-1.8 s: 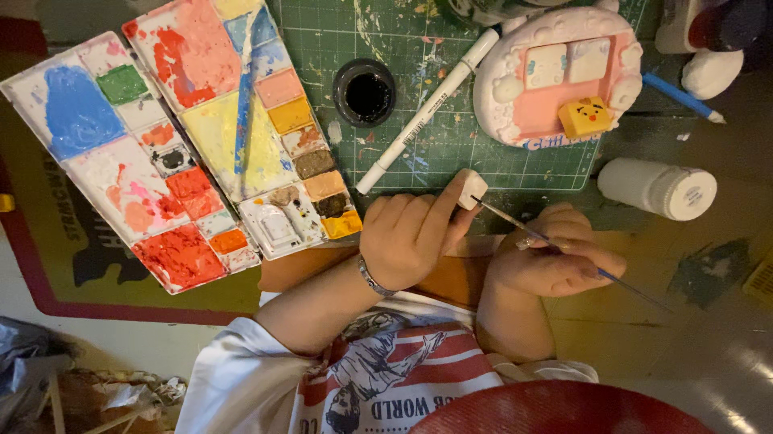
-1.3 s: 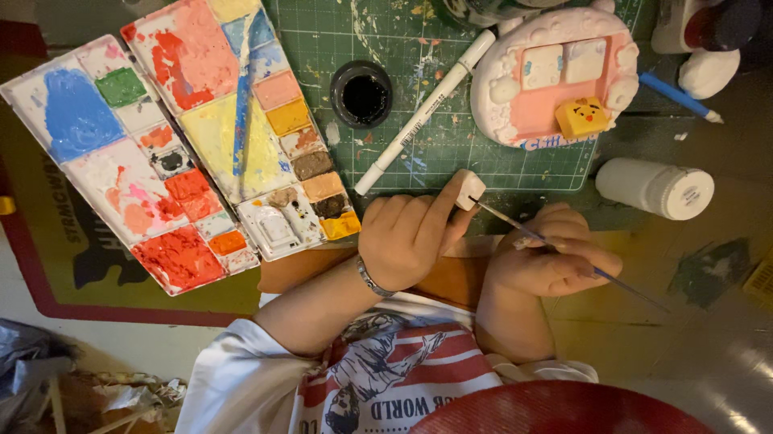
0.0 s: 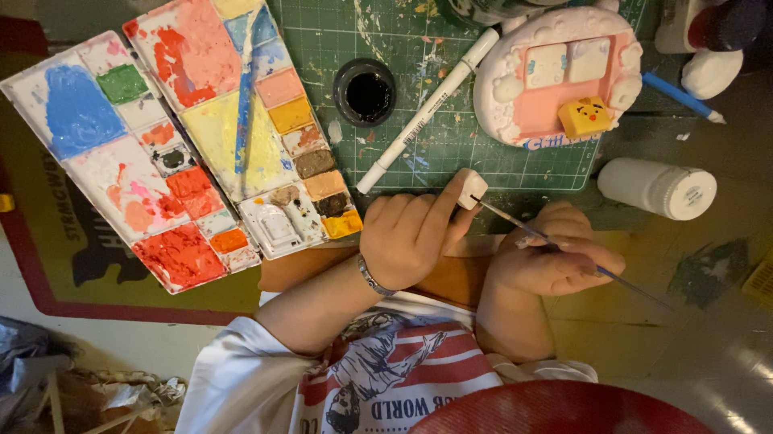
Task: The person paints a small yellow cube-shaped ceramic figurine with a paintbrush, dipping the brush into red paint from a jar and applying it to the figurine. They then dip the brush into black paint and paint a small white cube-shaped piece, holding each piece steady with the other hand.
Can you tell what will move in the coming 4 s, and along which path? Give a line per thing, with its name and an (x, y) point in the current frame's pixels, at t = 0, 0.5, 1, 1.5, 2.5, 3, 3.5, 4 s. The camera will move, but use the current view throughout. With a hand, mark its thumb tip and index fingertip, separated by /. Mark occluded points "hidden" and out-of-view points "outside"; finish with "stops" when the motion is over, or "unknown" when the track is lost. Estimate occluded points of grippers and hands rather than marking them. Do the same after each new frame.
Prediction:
thin blue-handled paintbrush: (572, 253) (572, 253) (598, 260) (593, 256) (579, 231) (573, 228) (581, 236) (582, 235)
small white ceramic cube: (472, 189) (472, 189) (472, 186) (470, 174) (466, 181) (469, 194) stops
left hand: (470, 200)/(459, 170) (471, 200)/(460, 170) (467, 205)/(470, 168) (458, 192)/(470, 155) (465, 203)/(459, 165) (469, 211)/(459, 177) stops
right hand: (590, 269)/(576, 242) (592, 270)/(576, 240) (655, 308)/(634, 288) (601, 236)/(603, 242) (624, 245)/(603, 239) (609, 232)/(583, 227) (611, 245)/(575, 231) (607, 243)/(573, 230)

